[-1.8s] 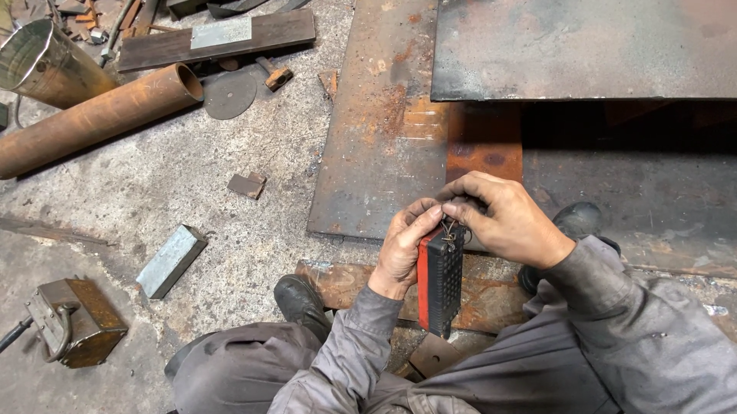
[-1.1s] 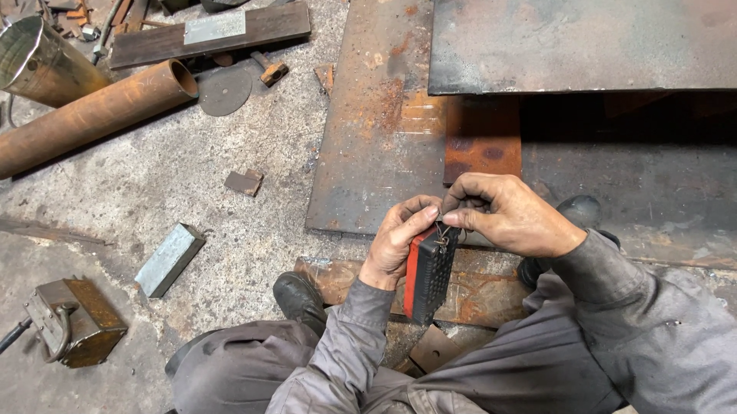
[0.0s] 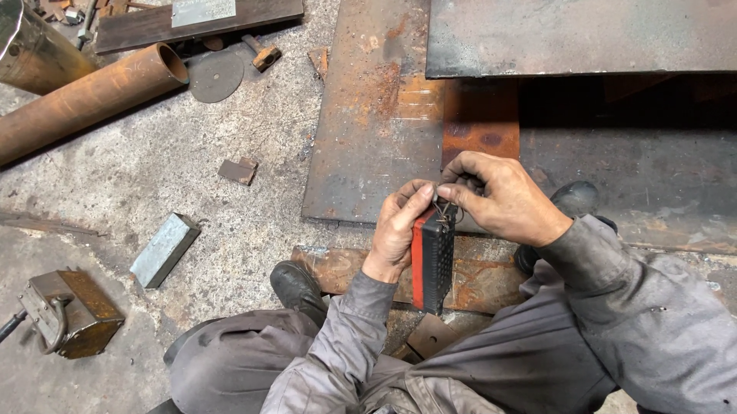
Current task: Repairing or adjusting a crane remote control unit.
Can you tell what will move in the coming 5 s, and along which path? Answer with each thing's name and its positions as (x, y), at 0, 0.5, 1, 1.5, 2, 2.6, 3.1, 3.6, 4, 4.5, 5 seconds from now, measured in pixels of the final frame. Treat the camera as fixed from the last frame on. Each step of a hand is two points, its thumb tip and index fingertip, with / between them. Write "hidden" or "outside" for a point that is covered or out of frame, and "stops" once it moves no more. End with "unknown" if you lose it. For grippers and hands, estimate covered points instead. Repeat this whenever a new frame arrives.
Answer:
red and black crane remote control: (433, 255) (436, 260) (424, 241) (426, 217) (442, 184) (450, 182) (442, 186) (445, 208) (446, 211) (438, 201) (423, 200)
small silver metal key: (435, 195) (441, 202) (398, 174) (390, 173) (399, 179) (400, 178) (399, 185) (395, 187) (404, 182) hidden hidden
left hand: (426, 189)/(436, 190) (432, 198)/(442, 199) (384, 174)/(408, 175) (379, 173)/(398, 169) (383, 172)/(413, 163) (382, 174)/(399, 177) (379, 176)/(396, 181) (376, 175)/(392, 185) (377, 176)/(402, 177) (442, 228)/(425, 175) (455, 219)/(411, 167)
right hand: (443, 192)/(449, 181) (446, 194)/(446, 185) (436, 207)/(446, 169) (425, 248)/(441, 155) (437, 220)/(466, 136) (448, 220)/(476, 137) (445, 226)/(466, 138) (444, 231)/(458, 146) (445, 230)/(458, 146) (444, 238)/(453, 139) (457, 221)/(451, 191)

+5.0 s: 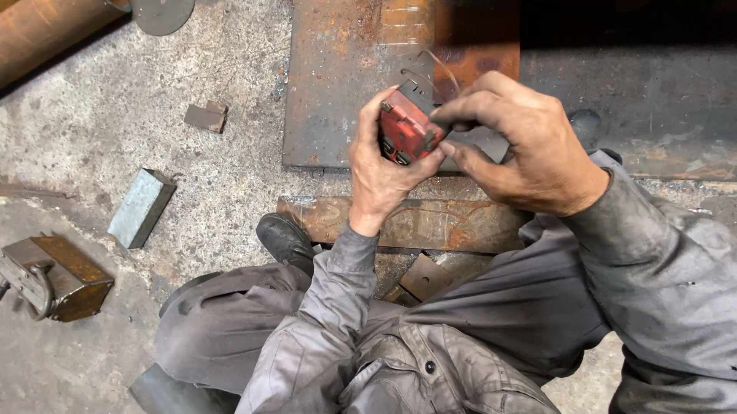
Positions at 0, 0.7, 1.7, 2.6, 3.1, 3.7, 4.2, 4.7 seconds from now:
red and black crane remote control: (409, 129) (420, 131) (423, 132) (437, 131) (435, 134) (432, 126) (439, 140) (438, 152)
small silver metal key: hidden (463, 102) (430, 124) (436, 128) (438, 130) hidden hidden hidden
left hand: (446, 150)/(392, 89) (460, 157)/(402, 86) (456, 150)/(398, 91) (462, 162)/(408, 91) (470, 155)/(410, 92) (459, 153)/(403, 83) (468, 162)/(414, 98) (468, 170)/(425, 102)
right hand: (449, 152)/(442, 114) (480, 99)/(470, 88) (443, 129)/(438, 113) (443, 135)/(448, 91) (458, 102)/(465, 102) (447, 129)/(453, 101) (439, 132)/(451, 107) (446, 146)/(431, 101)

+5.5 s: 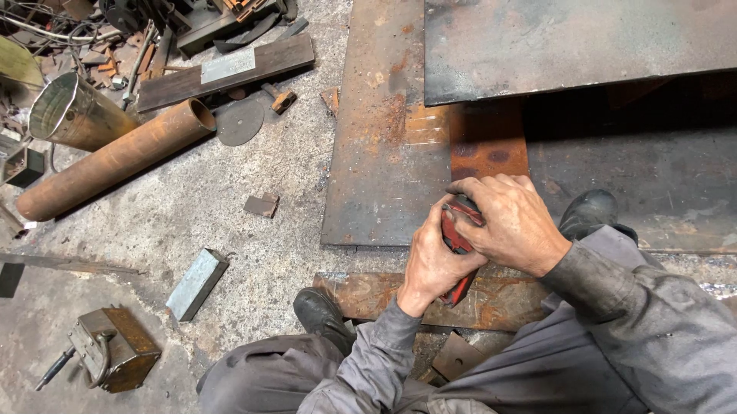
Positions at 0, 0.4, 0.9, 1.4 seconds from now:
red and black crane remote control: (461, 239) (462, 235) (475, 211) (458, 199)
left hand: (491, 251)/(456, 193) (489, 256)/(459, 193) (478, 233)/(435, 189) (468, 227)/(478, 203)
right hand: (459, 221)/(455, 190) (451, 228)/(456, 198) (475, 187)/(486, 159) (504, 163)/(512, 138)

